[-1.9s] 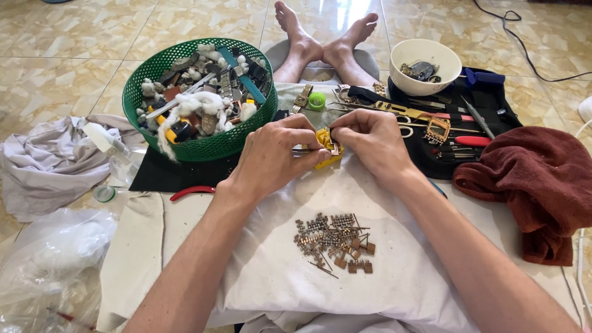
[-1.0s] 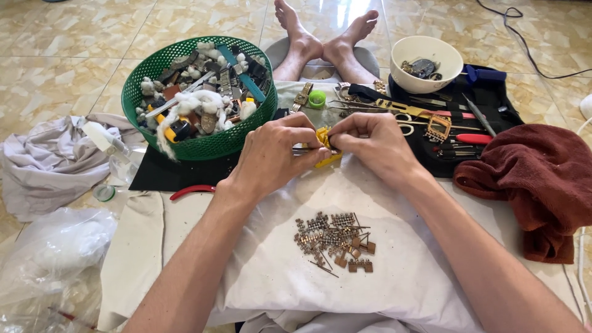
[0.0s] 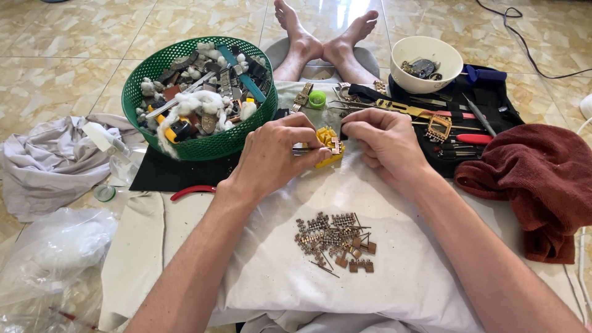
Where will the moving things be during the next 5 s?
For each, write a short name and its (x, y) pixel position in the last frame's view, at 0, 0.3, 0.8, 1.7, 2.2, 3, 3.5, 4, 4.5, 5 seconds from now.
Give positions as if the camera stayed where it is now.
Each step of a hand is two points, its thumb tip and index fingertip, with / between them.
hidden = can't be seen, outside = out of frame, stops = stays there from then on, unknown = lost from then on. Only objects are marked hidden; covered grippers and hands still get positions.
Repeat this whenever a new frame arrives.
metal tweezers: (304, 150) (304, 150) (304, 150) (301, 145) (296, 141) (294, 141) (296, 144) (296, 145) (298, 142) (300, 142)
left hand: (325, 150)/(319, 151) (325, 149)/(321, 151) (326, 148)/(320, 150) (319, 147)/(313, 149) (312, 141)/(311, 139) (295, 143)/(305, 139) (298, 149)/(307, 145) (308, 151)/(306, 146) (318, 160)/(310, 143) (304, 143)/(305, 136)

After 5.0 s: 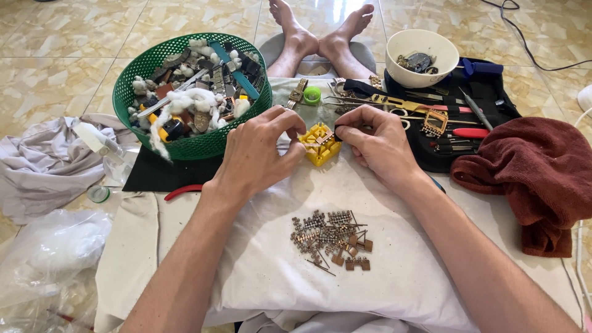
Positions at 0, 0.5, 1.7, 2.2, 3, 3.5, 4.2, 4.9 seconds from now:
left hand: (299, 142)/(301, 135) (300, 134)/(306, 133) (305, 147)/(302, 143) (305, 141)/(299, 142) (310, 141)/(305, 143) (310, 142)/(302, 145) (309, 146)/(302, 149) (310, 147)/(302, 150)
right hand: (342, 134)/(340, 124) (341, 134)/(339, 124) (341, 135)/(339, 126) (341, 134)/(339, 124) (338, 138)/(336, 126) (338, 138)/(335, 127) (330, 145)/(326, 132) (332, 143)/(329, 132)

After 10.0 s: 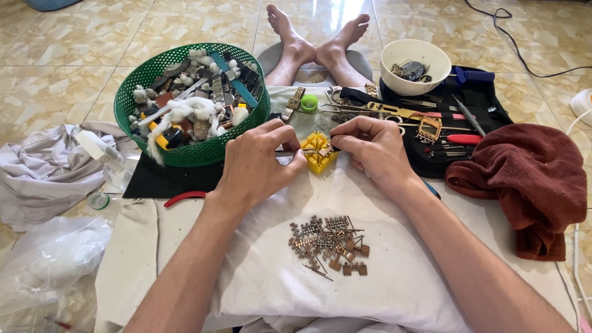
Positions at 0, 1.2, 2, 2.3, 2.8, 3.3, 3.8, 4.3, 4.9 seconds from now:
left hand: (301, 155)/(295, 151) (303, 150)/(300, 151) (300, 151)/(300, 153) (298, 149)/(301, 152) (298, 147)/(302, 150) (296, 148)/(304, 146) (294, 155)/(305, 157) (301, 159)/(301, 157) (309, 154)/(308, 149)

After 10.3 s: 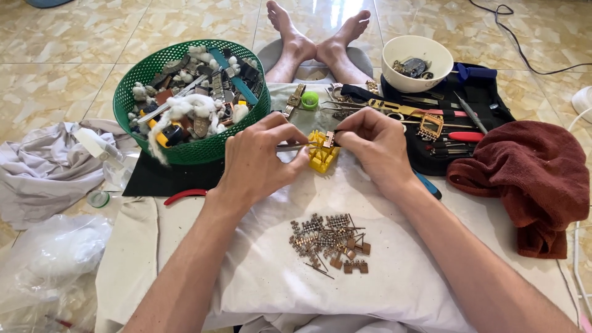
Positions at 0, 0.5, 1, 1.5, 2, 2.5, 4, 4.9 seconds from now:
small black pad: (337, 140) (338, 153) (331, 155) (336, 156) (332, 179) (335, 171) (343, 163) (338, 143)
right hand: (341, 139)/(337, 127) (342, 154)/(336, 143) (335, 158)/(331, 146) (340, 153)/(334, 143) (334, 177)/(324, 175) (337, 166)/(328, 167) (347, 155)/(329, 149) (343, 146)/(339, 129)

